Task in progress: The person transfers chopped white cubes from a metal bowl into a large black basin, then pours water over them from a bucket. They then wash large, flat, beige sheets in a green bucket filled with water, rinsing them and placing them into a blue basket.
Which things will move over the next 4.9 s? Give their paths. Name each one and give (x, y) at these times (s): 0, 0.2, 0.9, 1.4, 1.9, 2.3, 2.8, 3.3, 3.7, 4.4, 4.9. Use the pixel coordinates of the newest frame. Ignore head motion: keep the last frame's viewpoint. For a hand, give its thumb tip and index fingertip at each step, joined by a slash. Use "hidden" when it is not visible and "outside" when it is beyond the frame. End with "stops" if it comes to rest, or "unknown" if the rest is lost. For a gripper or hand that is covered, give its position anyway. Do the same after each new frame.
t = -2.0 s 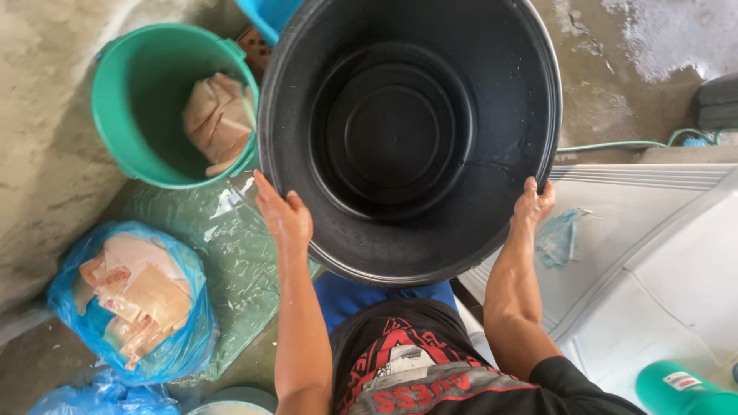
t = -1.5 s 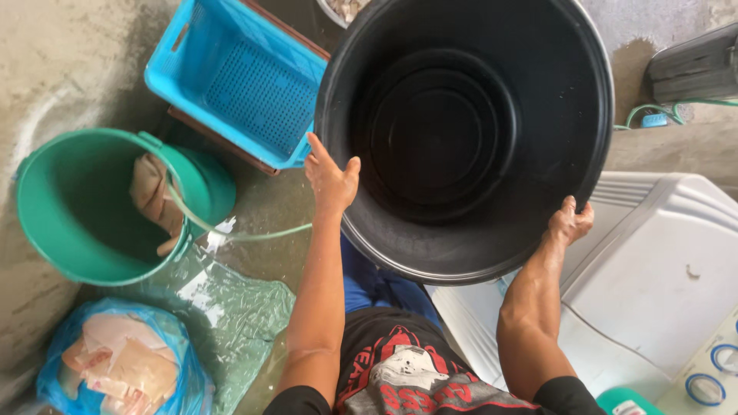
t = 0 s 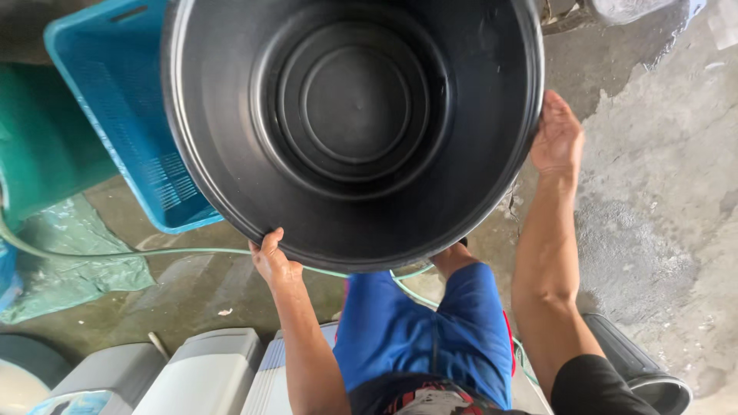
large black basin: (353, 98) (362, 81) (551, 164) (546, 164) (534, 134) stops
metal bowl: (403, 90) (403, 90) (403, 90) (403, 90) (403, 90) (422, 84) (420, 81) (414, 74) (441, 115) (478, 121) (544, 106)
pile of chopped white cubes: (405, 89) (405, 89) (405, 89) (405, 89) (405, 89) (420, 87) (418, 88) (414, 94) (427, 127) (457, 135) (511, 119)
left hand: (279, 232)/(260, 217) (308, 211)/(288, 199) (454, 215)/(448, 205) (477, 187)/(463, 183) (433, 134)/(427, 134) (346, 87)/(336, 99) (349, 89)/(345, 104) (349, 87)/(346, 101) (404, 114)/(399, 115) (504, 140)/(500, 137) (531, 139)/(522, 140)
right hand: (556, 114)/(545, 93) (538, 91)/(534, 78) (605, 261)/(605, 269) (591, 245)/(589, 250) (538, 131)/(541, 124) (498, 61)/(496, 69) (499, 73)/(496, 82) (497, 79)/(489, 90) (497, 142)/(489, 141) (487, 148)/(479, 147) (508, 166)/(522, 151)

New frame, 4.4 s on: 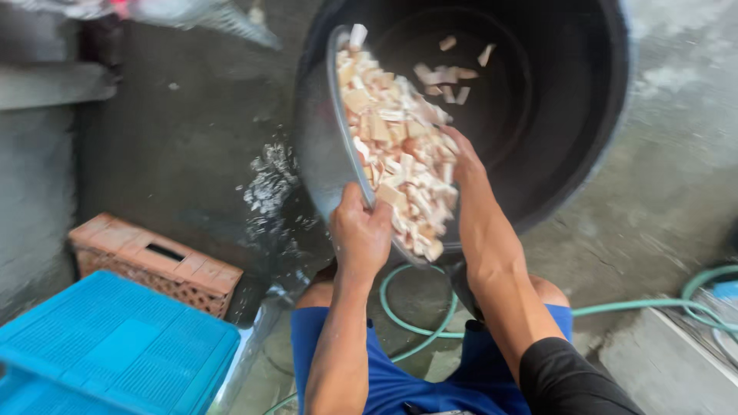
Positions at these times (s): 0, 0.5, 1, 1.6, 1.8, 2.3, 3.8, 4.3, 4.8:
metal bowl: (375, 148) (406, 79) (440, 83) (466, 94) (420, 106) (252, 287) (181, 196) stops
pile of chopped white cubes: (398, 150) (426, 88) (476, 89) stops
left hand: (375, 204)/(367, 204) (418, 158)/(406, 172) (541, 136)/(522, 116) (365, 113)/(347, 120) (343, 125)/(321, 128) (304, 344)/(275, 307) (239, 253)/(239, 252) (209, 238)/(180, 236) (222, 220)/(220, 218)
right hand: (444, 130)/(436, 136) (429, 213)/(429, 175) (506, 158)/(503, 160) (562, 123)/(549, 111) (515, 178)/(494, 158) (485, 345)/(446, 318) (257, 167)/(238, 143) (263, 166)/(254, 156) (240, 195)/(229, 191)

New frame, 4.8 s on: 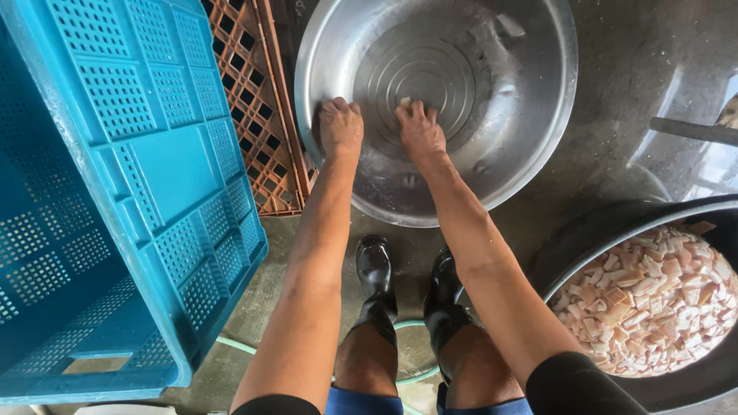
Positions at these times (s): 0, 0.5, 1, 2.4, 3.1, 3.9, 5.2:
left hand: (352, 117)/(346, 110) (363, 121)/(365, 104) (500, 182)/(483, 150) outside outside outside outside
right hand: (406, 127)/(400, 109) (404, 116)/(403, 98) (494, 155)/(477, 160) outside outside outside outside

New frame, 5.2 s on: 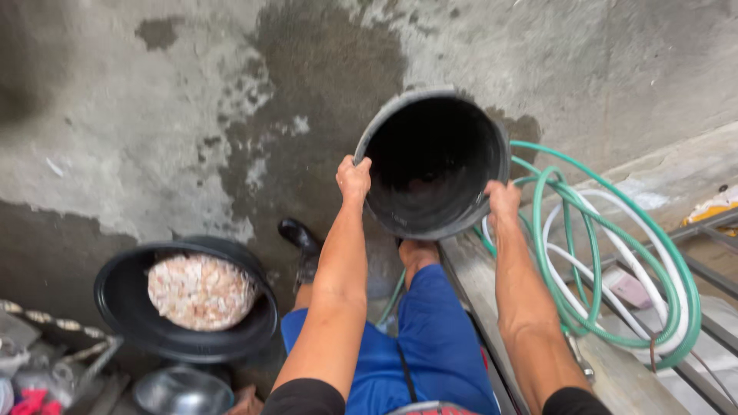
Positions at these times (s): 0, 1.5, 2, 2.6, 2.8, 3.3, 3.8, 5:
dark gray bucket: (432, 164) (257, 293) (258, 282) (251, 288) (249, 289) (248, 286) (243, 291) (258, 277)
left hand: (366, 157)/(357, 164) (208, 325)/(226, 322) (225, 299)/(230, 306) (230, 294)/(226, 304) (228, 292)/(223, 300) (234, 293)/(225, 293) (234, 296)/(226, 294) (242, 292)/(241, 289)
right hand: (489, 188)/(492, 181) (281, 305)/(280, 298) (275, 312)/(274, 306) (250, 332)/(257, 326) (240, 333)/(248, 330) (236, 332)/(244, 333) (224, 338)/(236, 338) (246, 319)/(257, 314)

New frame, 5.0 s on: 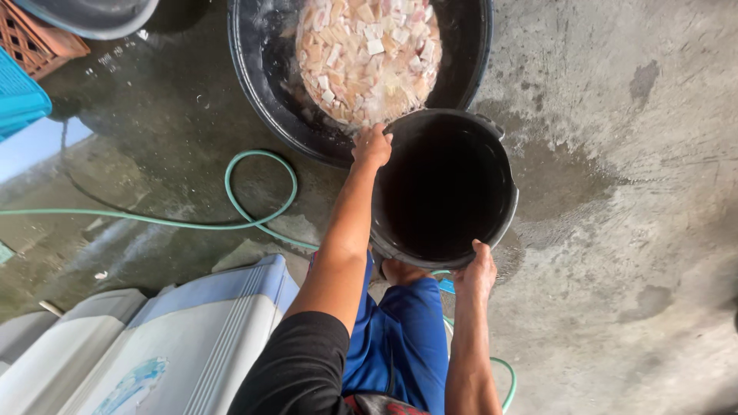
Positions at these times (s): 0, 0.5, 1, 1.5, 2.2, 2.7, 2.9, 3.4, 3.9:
dark gray bucket: (444, 188) (462, 228) (408, 246) (89, 267) outside outside outside outside outside
left hand: (391, 138)/(383, 127) (402, 177)/(399, 161) (311, 189)/(309, 176) outside outside outside outside outside outside
right hand: (478, 241)/(470, 242) (516, 288)/(500, 281) (503, 313)/(484, 296) (175, 380)/(201, 295) outside outside outside outside outside

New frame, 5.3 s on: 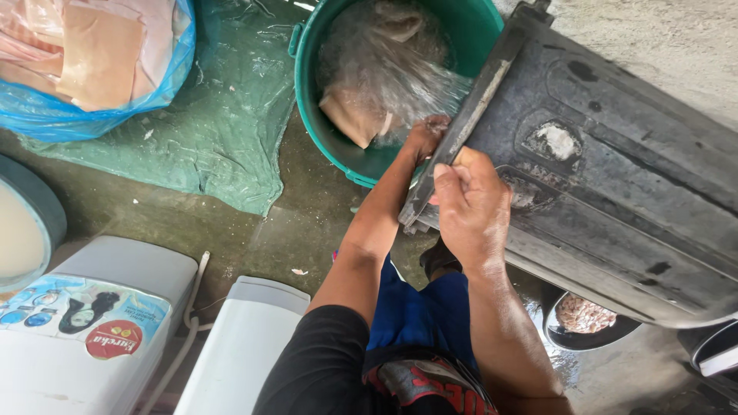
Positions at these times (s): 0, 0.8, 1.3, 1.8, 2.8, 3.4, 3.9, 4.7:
dark gray bucket: (588, 173) (640, 261) outside outside outside outside outside outside
left hand: (449, 125)/(449, 123) (493, 178)/(492, 157) (590, 344)/(599, 328) outside outside (554, 414)/(559, 413) (538, 402)/(543, 401) outside
right hand: (440, 167)/(443, 154) (683, 355)/(695, 361) outside outside outside outside outside outside/(504, 404)

